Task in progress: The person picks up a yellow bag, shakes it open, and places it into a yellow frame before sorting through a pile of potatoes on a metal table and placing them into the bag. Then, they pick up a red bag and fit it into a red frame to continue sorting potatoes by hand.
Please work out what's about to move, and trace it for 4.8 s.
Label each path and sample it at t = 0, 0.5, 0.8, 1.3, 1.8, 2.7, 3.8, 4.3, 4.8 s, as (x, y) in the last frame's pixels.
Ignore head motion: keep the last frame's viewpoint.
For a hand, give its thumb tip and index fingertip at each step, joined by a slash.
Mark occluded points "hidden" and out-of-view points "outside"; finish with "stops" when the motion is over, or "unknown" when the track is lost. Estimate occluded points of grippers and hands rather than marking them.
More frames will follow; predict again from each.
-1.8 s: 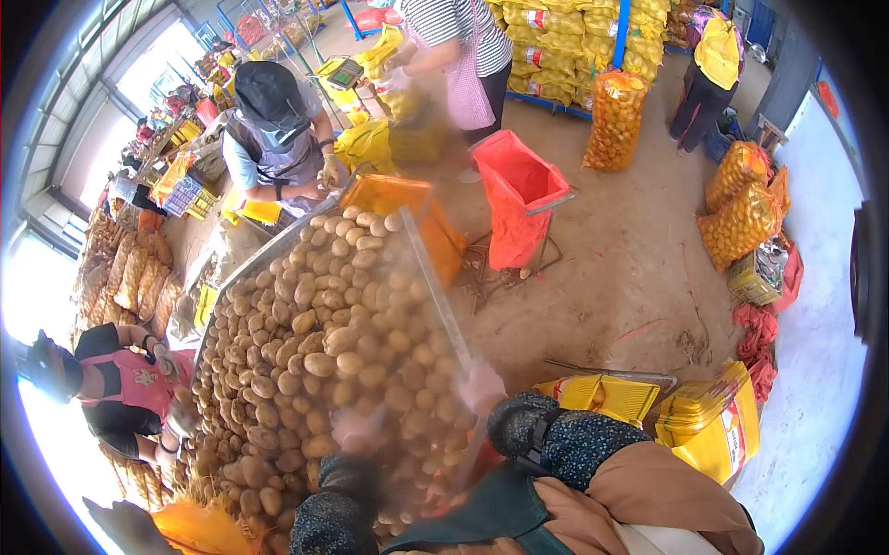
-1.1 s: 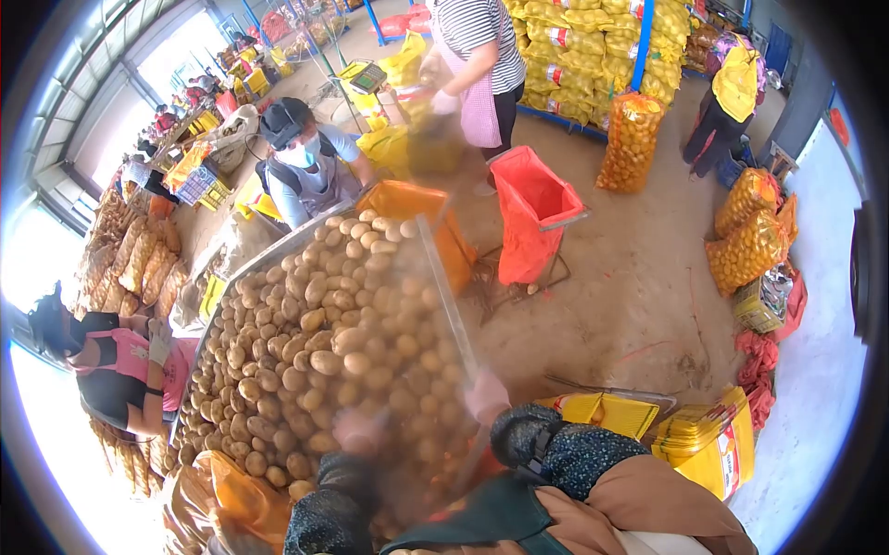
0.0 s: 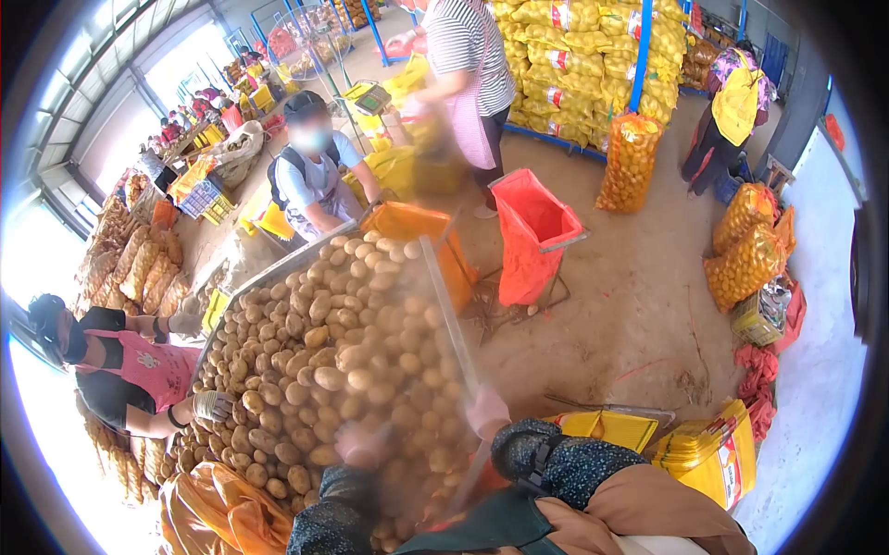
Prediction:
left hand: (394, 428)/(352, 426) (397, 427)/(355, 419) (400, 427)/(359, 418) (406, 430)/(368, 411) (396, 419)/(366, 404) (360, 483)/(362, 478) (377, 462)/(359, 446) stops
right hand: (465, 401)/(480, 394) (467, 403)/(479, 396) (467, 405)/(478, 398) (469, 400)/(478, 397) (468, 401)/(478, 397) (465, 392)/(483, 384) (387, 339)/(387, 320) (352, 305)/(353, 296) (394, 278)/(400, 279)

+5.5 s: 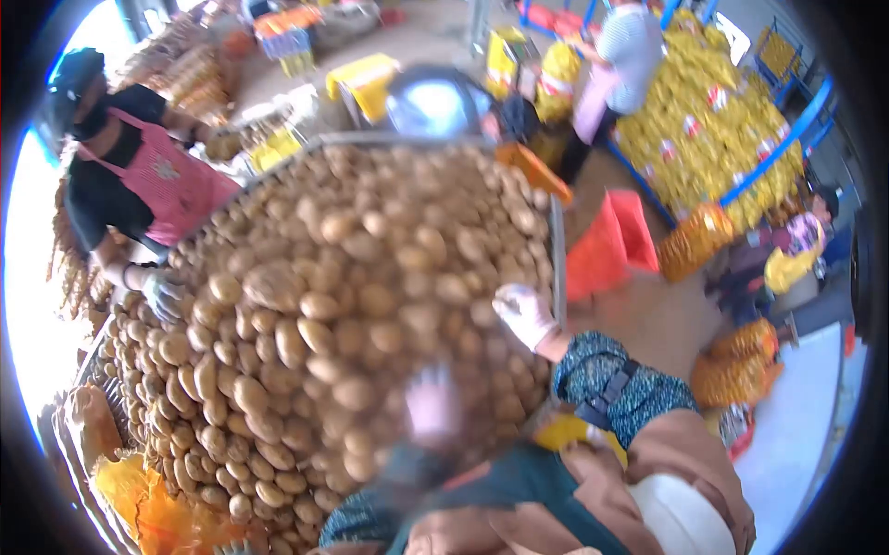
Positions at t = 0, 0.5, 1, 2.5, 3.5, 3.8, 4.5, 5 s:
pale oval potato: hidden hidden hidden (387, 450) (418, 444) (421, 454) (424, 460) (511, 484)
yellowish potato: hidden hidden hidden (439, 253) (448, 383) (437, 427) (437, 434) (530, 459)
round tan potato: hidden hidden hidden hidden hidden hidden (483, 396) (516, 494)
left hand: (452, 389)/(443, 375) (457, 389)/(446, 367) (407, 425)/(412, 419) (397, 439)/(397, 429) (413, 414)/(434, 400) (416, 422)/(440, 406) (407, 427)/(435, 416) (522, 449)/(533, 450)
right hand: (494, 305)/(498, 294) (526, 369)/(532, 350) (466, 309)/(469, 288) (426, 257)/(428, 240) (453, 385)/(440, 368) (441, 383)/(436, 371) (501, 375)/(473, 382) (515, 476)/(510, 445)

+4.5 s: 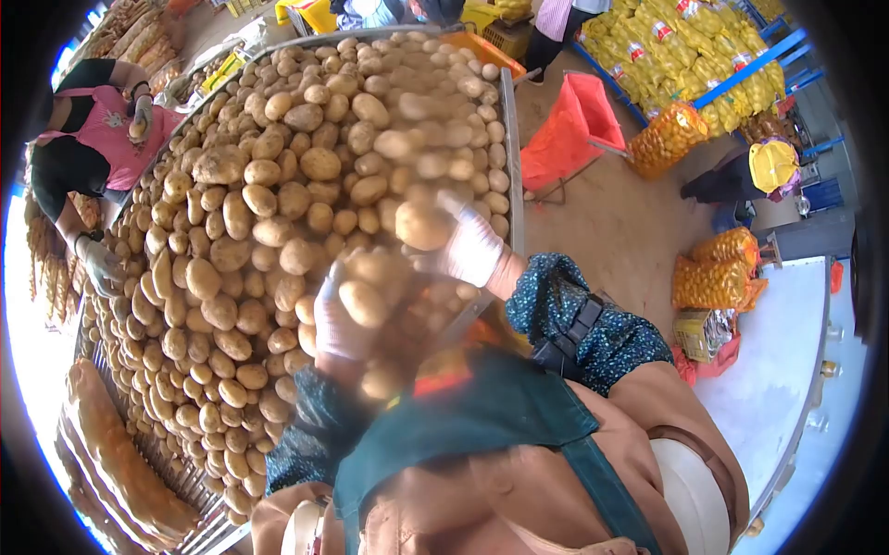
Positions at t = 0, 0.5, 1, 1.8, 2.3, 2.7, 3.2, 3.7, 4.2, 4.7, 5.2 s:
pale oval potato: (363, 302) (472, 340) (576, 361) hidden hidden hidden hidden hidden hidden hidden hidden
yellowish potato: (374, 269) (490, 309) (590, 348) hidden hidden hidden hidden hidden hidden hidden hidden
round tan potato: (422, 225) (483, 361) (577, 376) hidden hidden hidden hidden hidden hidden hidden hidden
long tan potato: hidden hidden hidden hidden hidden (361, 106) (366, 108) (436, 182) (532, 245) (594, 348) hidden
oval brown potato: hidden hidden hidden hidden hidden hidden hidden (458, 220) (543, 282) (591, 373) hidden
large tan potato: (321, 164) (321, 164) (321, 164) (321, 164) (321, 164) (321, 164) (321, 164) (320, 163) (335, 159) (555, 332) (579, 340)
left hand: (339, 261)/(370, 250) (477, 293)/(494, 300) (590, 335)/(595, 343) (419, 332)/(408, 316) (304, 313)/(293, 300) (298, 304)/(288, 291) (290, 297)/(283, 284) (338, 185)/(334, 163) (362, 161)/(360, 138) (584, 306)/(582, 321) (611, 368)/(610, 335)
right hand: (438, 197)/(410, 211) (477, 334)/(470, 302) (582, 364)/(570, 353) (527, 245)/(522, 242) (371, 147)/(373, 122) (371, 110)/(381, 99) (370, 117)/(380, 105) (455, 176)/(434, 184) (535, 263)/(526, 237) (599, 346)/(590, 345) (608, 346)/(600, 331)

